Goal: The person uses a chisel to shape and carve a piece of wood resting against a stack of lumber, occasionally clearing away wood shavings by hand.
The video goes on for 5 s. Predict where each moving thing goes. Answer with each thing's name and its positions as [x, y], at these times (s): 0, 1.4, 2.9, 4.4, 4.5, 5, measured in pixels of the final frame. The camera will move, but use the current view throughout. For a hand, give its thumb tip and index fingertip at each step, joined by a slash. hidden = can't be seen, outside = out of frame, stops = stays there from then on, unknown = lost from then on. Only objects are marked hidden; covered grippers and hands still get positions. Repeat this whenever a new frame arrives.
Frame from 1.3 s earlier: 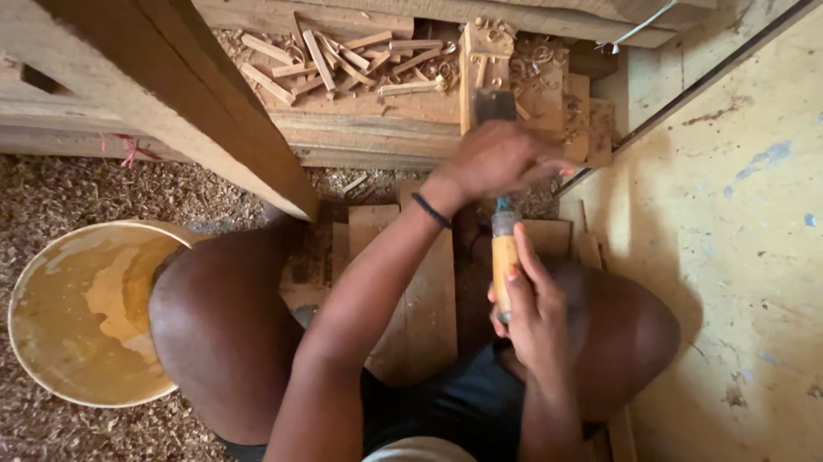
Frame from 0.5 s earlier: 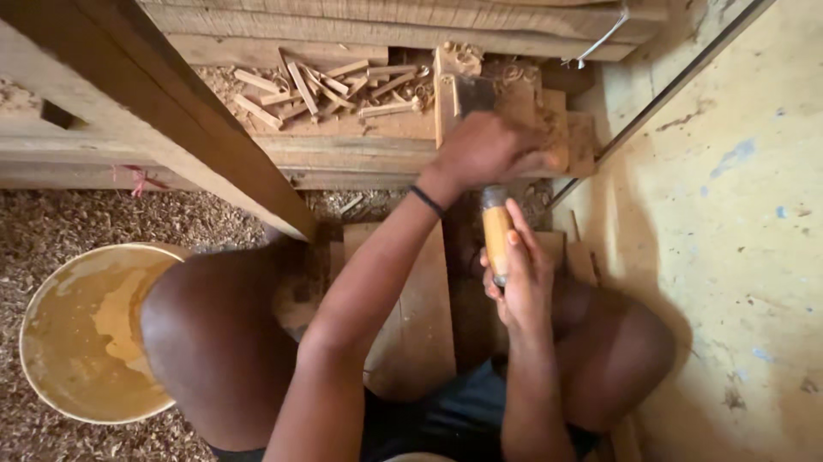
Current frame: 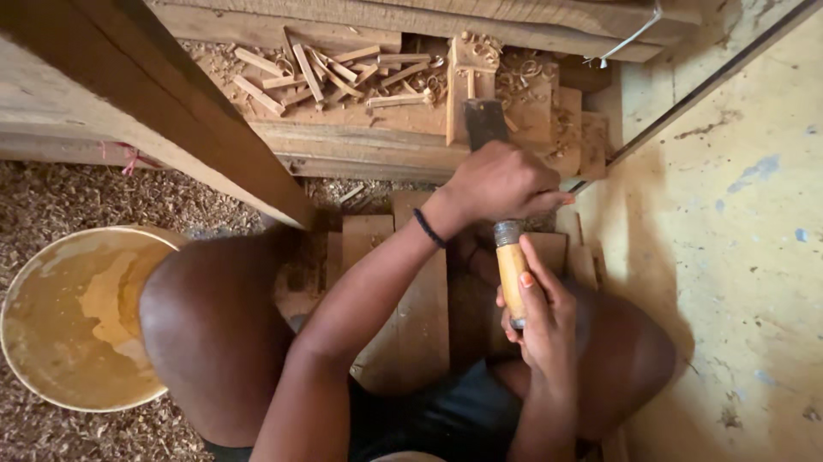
wide chisel with wooden handle: [502, 213] [519, 196] [509, 223] [496, 184] [491, 181] [578, 203]
left hand: [570, 202]/[533, 196] [477, 127]/[467, 93] [568, 208]/[536, 198] [546, 141]/[546, 132] [544, 138]/[535, 134] [494, 121]/[458, 83]
right hand: [524, 274]/[522, 240] [504, 256]/[530, 224] [542, 287]/[535, 246] [510, 232]/[516, 198] [507, 231]/[511, 196] [562, 269]/[588, 232]

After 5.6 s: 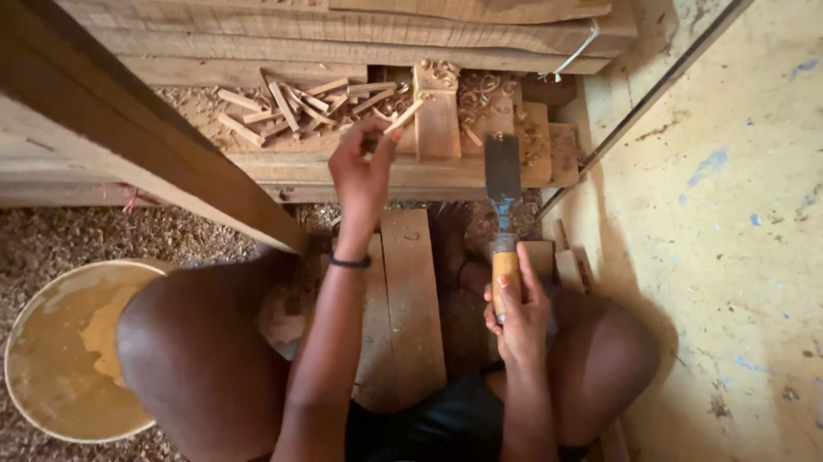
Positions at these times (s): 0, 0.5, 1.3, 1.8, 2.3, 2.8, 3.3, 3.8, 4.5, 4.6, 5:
wide chisel with wooden handle: [504, 222] [502, 216] [487, 208] [493, 213] [669, 215] [582, 171] [556, 266] [533, 282] [541, 277] [548, 270] [541, 213]
left hand: [395, 133]/[392, 129] [406, 130]/[411, 116] [329, 68]/[342, 67] unknown
right hand: [500, 279]/[519, 246] [495, 270]/[516, 237] [466, 258]/[478, 247] [467, 265]/[476, 255] [591, 287]/[604, 268] [534, 236]/[547, 219] [514, 326]/[526, 305] [496, 334]/[505, 327] [512, 343]/[521, 327] [521, 339]/[530, 323] [510, 270]/[517, 262]

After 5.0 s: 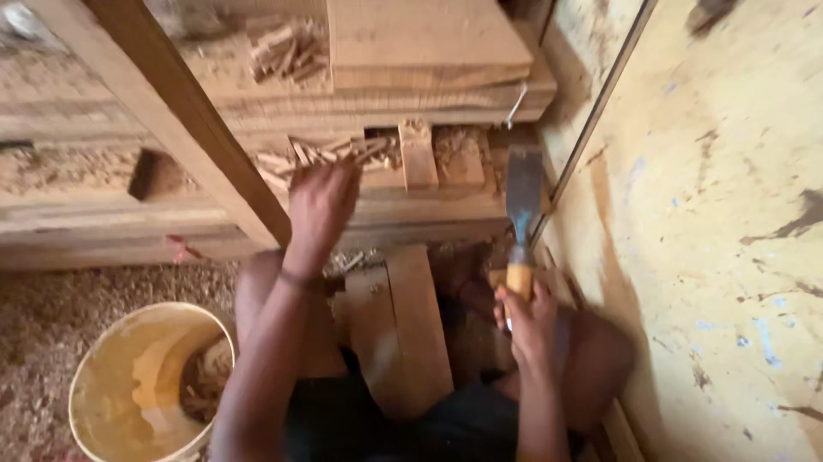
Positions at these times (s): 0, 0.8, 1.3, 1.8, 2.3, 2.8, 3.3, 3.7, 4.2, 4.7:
wide chisel with wooden handle: [521, 237] [491, 218] [494, 214] [493, 218] [493, 220] [491, 222] stops
left hand: [355, 174]/[350, 167] [334, 152]/[329, 146] [337, 150]/[339, 147] [335, 156]/[335, 149] [382, 143]/[386, 142] [419, 179]/[427, 173] [434, 194]/[421, 141] [427, 179]/[426, 144] [423, 161]/[424, 159] [422, 168]/[407, 174]
right hand: [502, 290]/[508, 283] [478, 261]/[484, 258] [478, 257]/[486, 257] [477, 259]/[485, 258] [481, 260]/[488, 262] [481, 264]/[488, 266] [479, 263]/[485, 264] stops

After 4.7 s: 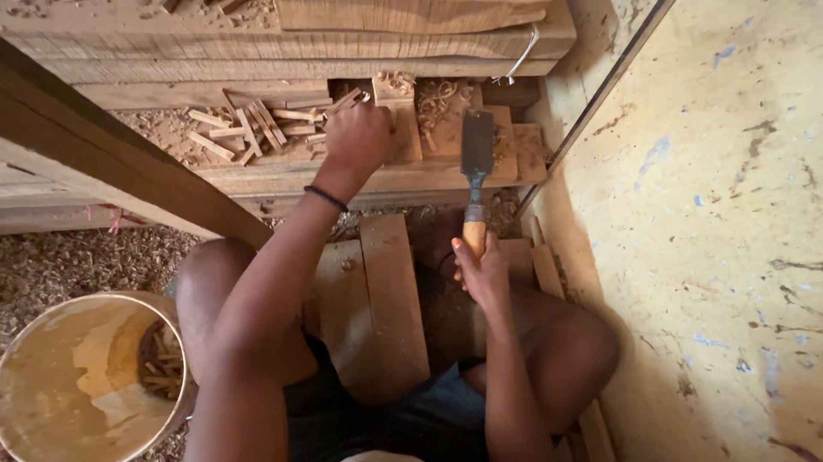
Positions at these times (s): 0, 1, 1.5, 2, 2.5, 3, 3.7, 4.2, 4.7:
wide chisel with wooden handle: [475, 195] [446, 213] [461, 214] [447, 252] [445, 248] [430, 244] [426, 199] [466, 188] [483, 236]
left hand: [399, 124]/[381, 129] [411, 113]/[394, 120] [437, 122]/[415, 97] [510, 249]/[486, 238] [502, 237]/[467, 230] [491, 243]/[455, 227] [487, 194]/[452, 179] [471, 176]/[455, 160] [411, 154]/[395, 117]
right hand: [455, 241]/[467, 241] [435, 265]/[443, 257] [468, 271]/[476, 243] [472, 309]/[473, 274] [476, 300]/[470, 269] [448, 300]/[450, 265] [440, 240]/[442, 212] [498, 242]/[492, 209] [500, 286]/[503, 257]

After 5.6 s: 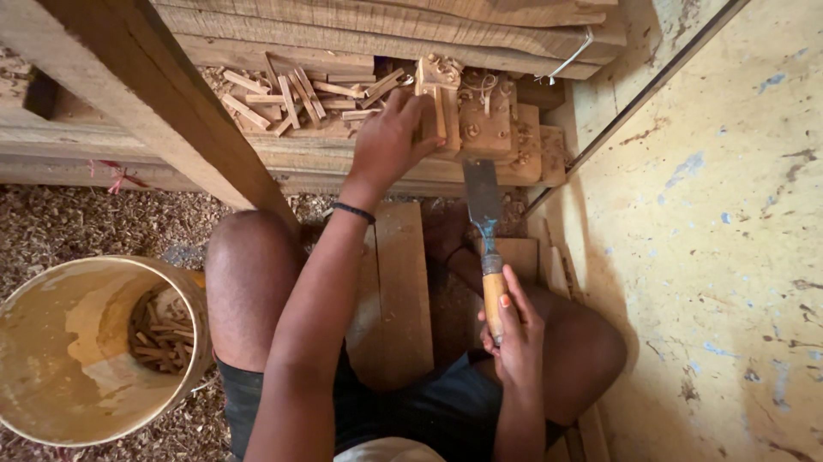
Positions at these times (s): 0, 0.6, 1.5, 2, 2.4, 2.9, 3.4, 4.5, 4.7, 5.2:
wide chisel with wooden handle: [489, 246] [497, 249] [474, 244] [472, 239] [461, 232] [462, 219] [464, 203] [504, 204] [496, 218] [478, 229]
left hand: [443, 143]/[424, 103] [434, 138]/[421, 100] [528, 225]/[498, 213] [520, 209]/[480, 205] [510, 208]/[475, 197] [512, 196]/[479, 180] [514, 179]/[481, 166] [443, 137]/[428, 103] [444, 141]/[435, 114] [443, 148]/[427, 113]
right hand: [503, 297]/[506, 269] [513, 307]/[515, 276] [500, 300]/[495, 268] [498, 295]/[493, 263] [478, 290]/[478, 256] [477, 273]/[476, 241] [479, 256]/[479, 225] [516, 256]/[519, 228] [498, 269]/[506, 242] [487, 280]/[492, 252]

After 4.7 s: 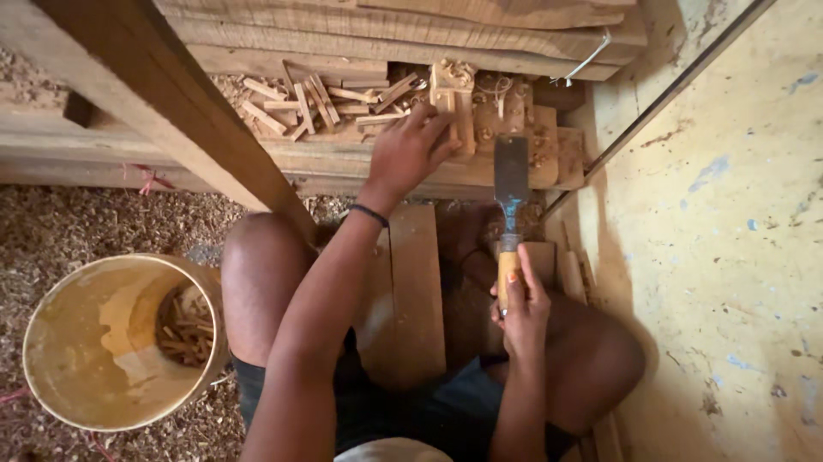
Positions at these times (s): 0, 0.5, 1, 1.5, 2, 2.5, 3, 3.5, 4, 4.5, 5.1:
wide chisel with wooden handle: [511, 222] [492, 232] [509, 243] [495, 252] [492, 245] [494, 247] [493, 245] [489, 247] [481, 247] [480, 248] [496, 247]
left hand: [458, 144]/[450, 118] [458, 151]/[442, 117] [484, 154]/[458, 82] [554, 260]/[531, 236] [549, 243]/[520, 228] [549, 247]/[520, 232] [548, 244]/[521, 229] [553, 230]/[520, 224] [546, 227]/[503, 218] [545, 228]/[501, 220] [557, 216]/[520, 215]
right hand: [512, 274]/[521, 246] [501, 284]/[507, 255] [520, 299]/[523, 269] [521, 309]/[516, 276] [521, 301]/[514, 268] [525, 302]/[516, 271] [525, 300]/[516, 269] [521, 301]/[512, 269] [501, 304]/[498, 269] [502, 303]/[498, 271] [531, 299]/[520, 268]

